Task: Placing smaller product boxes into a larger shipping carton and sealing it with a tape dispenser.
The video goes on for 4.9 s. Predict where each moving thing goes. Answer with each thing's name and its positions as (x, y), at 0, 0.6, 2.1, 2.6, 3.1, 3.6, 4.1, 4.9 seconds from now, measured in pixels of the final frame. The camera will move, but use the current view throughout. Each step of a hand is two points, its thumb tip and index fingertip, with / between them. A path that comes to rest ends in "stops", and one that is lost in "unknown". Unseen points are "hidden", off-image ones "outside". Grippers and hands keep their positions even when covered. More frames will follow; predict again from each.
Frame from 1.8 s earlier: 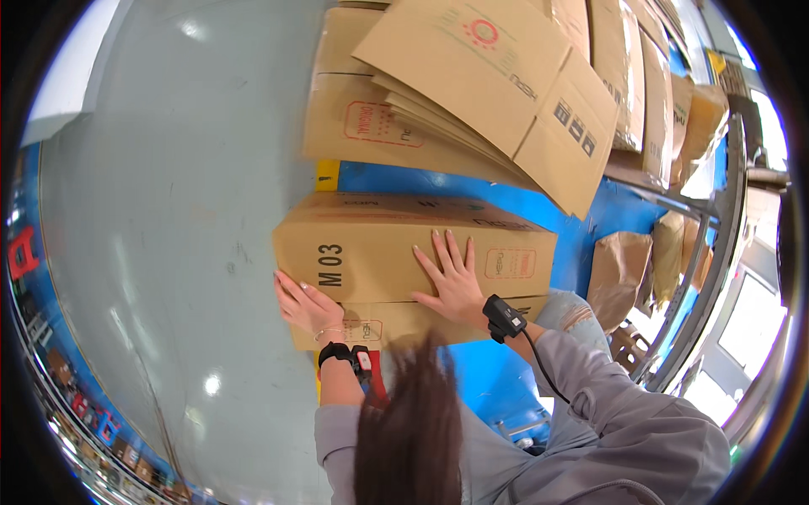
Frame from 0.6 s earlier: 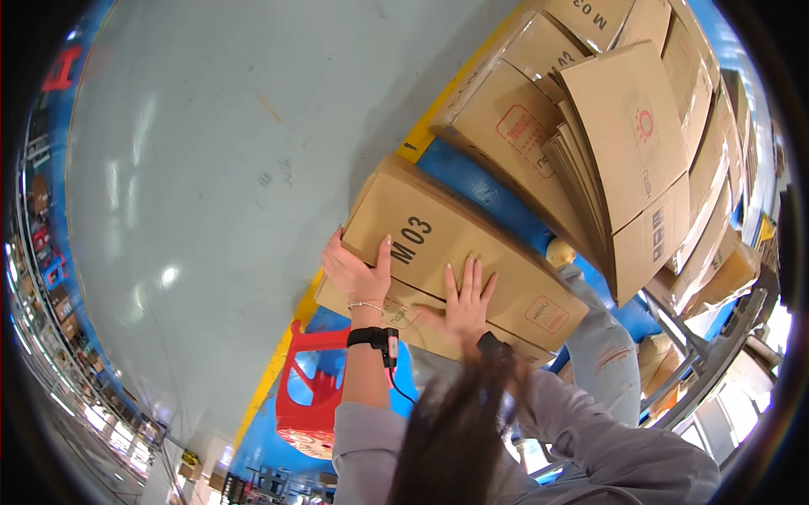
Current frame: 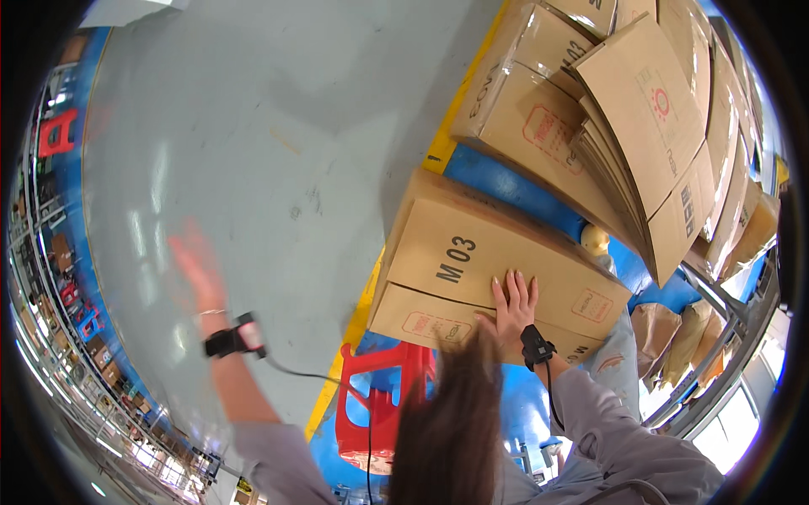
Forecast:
brown M03 shipping carton: (496, 278) (493, 277) (503, 288) (497, 289) (506, 291) (511, 275) (542, 287) (542, 282)
left hand: (176, 239)/(191, 221) (364, 183)/(379, 179) (468, 279)/(455, 248) (450, 283)/(440, 253) (459, 284)/(454, 252) (537, 331)/(553, 311) (514, 316)/(528, 293) (536, 287)/(559, 262)
right hand: (477, 314)/(494, 280) (465, 320)/(481, 286) (570, 321)/(585, 300) (600, 305)/(571, 308) (598, 322)/(576, 328) (595, 316)/(581, 309) (587, 307)/(581, 301) (546, 390)/(545, 383)

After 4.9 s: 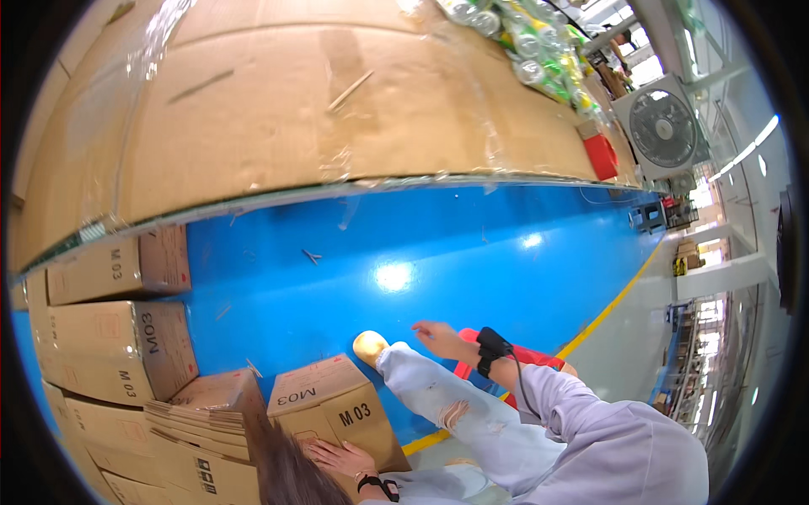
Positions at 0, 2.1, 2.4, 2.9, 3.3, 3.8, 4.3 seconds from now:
right hand: (419, 333)/(412, 328) (454, 348)/(453, 340) (480, 347)/(480, 349) (592, 245)/(595, 228) (608, 200)/(619, 167) (622, 176)/(621, 162) (608, 181)/(606, 171)

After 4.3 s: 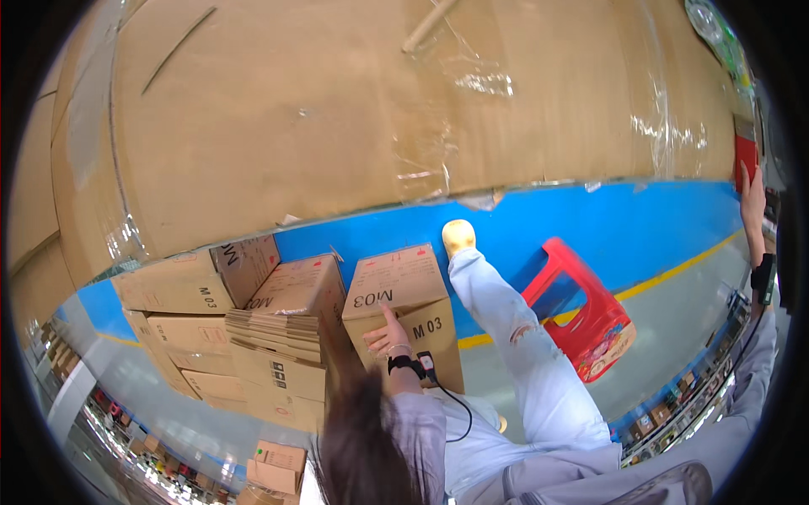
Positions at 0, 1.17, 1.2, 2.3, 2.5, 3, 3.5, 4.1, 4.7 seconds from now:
brown M03 shipping carton: (404, 316) (414, 306) (412, 307) (423, 313) stops
red tape dispenser: (746, 154) (432, 337) (428, 339) (415, 338) (417, 336) (414, 342) (413, 337) (419, 374) (432, 389)
left hand: (390, 328)/(383, 312) (390, 299)/(384, 289) (383, 299)/(378, 290) (413, 306)/(411, 307) (417, 301)/(414, 303) (417, 309)/(408, 311) (421, 298)/(408, 299) (419, 285)/(406, 287) (414, 275)/(404, 270)
right hand: (745, 172)/(746, 158) (439, 343)/(441, 341) (435, 344)/(437, 343) (417, 345)/(424, 342) (416, 345)/(420, 343) (414, 351)/(420, 349) (415, 346)/(418, 348) (420, 385)/(423, 384) (433, 397)/(437, 394)

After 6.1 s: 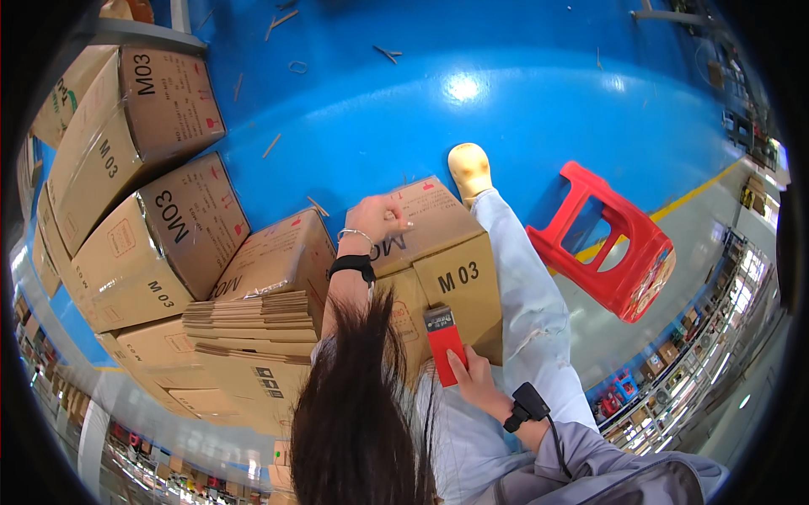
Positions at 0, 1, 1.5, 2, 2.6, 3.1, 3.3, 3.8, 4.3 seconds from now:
brown M03 shipping carton: (427, 271) (422, 279) (428, 285) (432, 293) (447, 315) (435, 329) (440, 326) (439, 346) (444, 344)
red tape dispenser: (446, 346) (441, 336) (436, 335) (448, 354) (472, 419) (464, 418) (474, 427) (467, 424) (460, 420)
left hand: (406, 226)/(396, 221) (417, 238)/(403, 242) (405, 232)/(398, 243) (408, 235)/(404, 241) (409, 228)/(400, 239) (404, 218)/(391, 228) (415, 213)/(400, 221) (430, 275)/(423, 252) (449, 278)/(455, 259)
right hand: (452, 354)/(454, 356) (448, 343)/(449, 345) (442, 341)/(446, 340) (455, 361)/(458, 363) (477, 425)/(476, 419) (469, 426)/(468, 424) (479, 432)/(477, 428) (473, 430)/(471, 427) (465, 426)/(464, 424)

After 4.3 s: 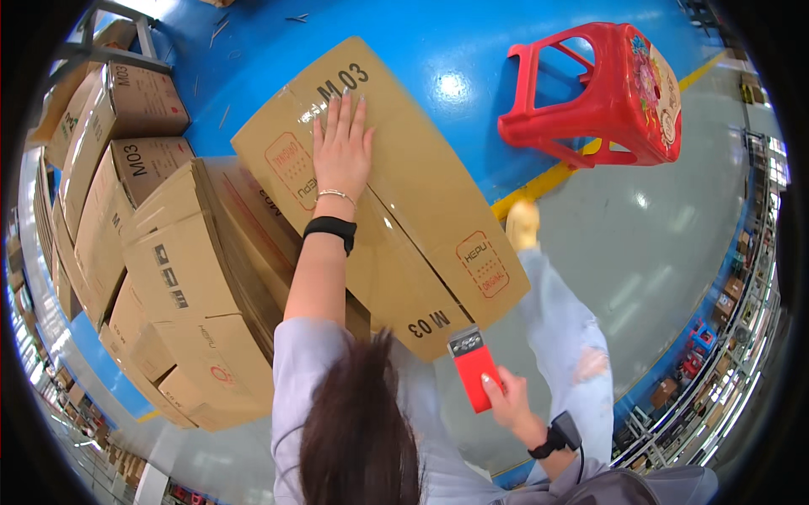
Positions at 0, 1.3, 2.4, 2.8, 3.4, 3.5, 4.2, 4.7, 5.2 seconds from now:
brown M03 shipping carton: (377, 202) (386, 211) (399, 232) (402, 234) (406, 239) (406, 238) (419, 255) (391, 228) (396, 226)
red tape dispenser: (477, 370) (472, 346) (465, 342) (491, 358) (500, 376) (501, 376) (499, 376) (501, 373) (510, 362)
left hand: (369, 129)/(360, 98) (366, 131)/(349, 99) (405, 207)/(400, 176) unknown
right hand: (484, 377)/(486, 378) (485, 372)/(476, 350) (477, 364)/(461, 357) (504, 381)/(492, 371) (518, 401)/(506, 391) (520, 405)/(508, 395) (520, 402)/(508, 393) (522, 398)/(507, 390) (531, 386)/(517, 377)

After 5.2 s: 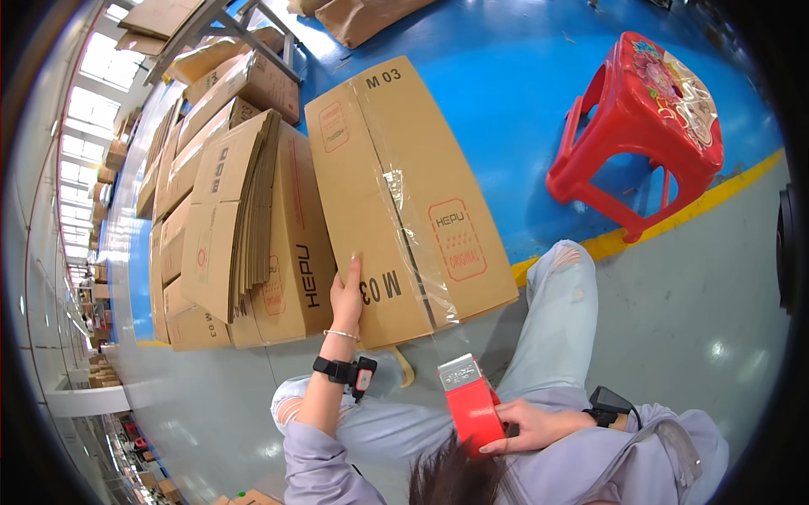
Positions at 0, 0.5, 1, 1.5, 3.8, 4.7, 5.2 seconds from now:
brown M03 shipping carton: (402, 208) (405, 205) (395, 203) (398, 211) (405, 187) (404, 189) (412, 197)
red tape dispenser: (471, 404) (473, 398) (478, 392) (489, 383) (542, 405) (526, 407) (486, 422)
left hand: (354, 257)/(358, 257) (361, 263)/(359, 262) (361, 269)/(327, 248) (226, 303)/(209, 280) (416, 310)/(369, 278) (434, 266)/(431, 180) (435, 258)/(454, 217)
right hand: (487, 451)/(474, 433) (477, 443)/(476, 427) (479, 430)/(483, 419) (504, 420)/(503, 408) (536, 434)/(550, 435) (519, 444)/(533, 435) (470, 453)/(487, 451)

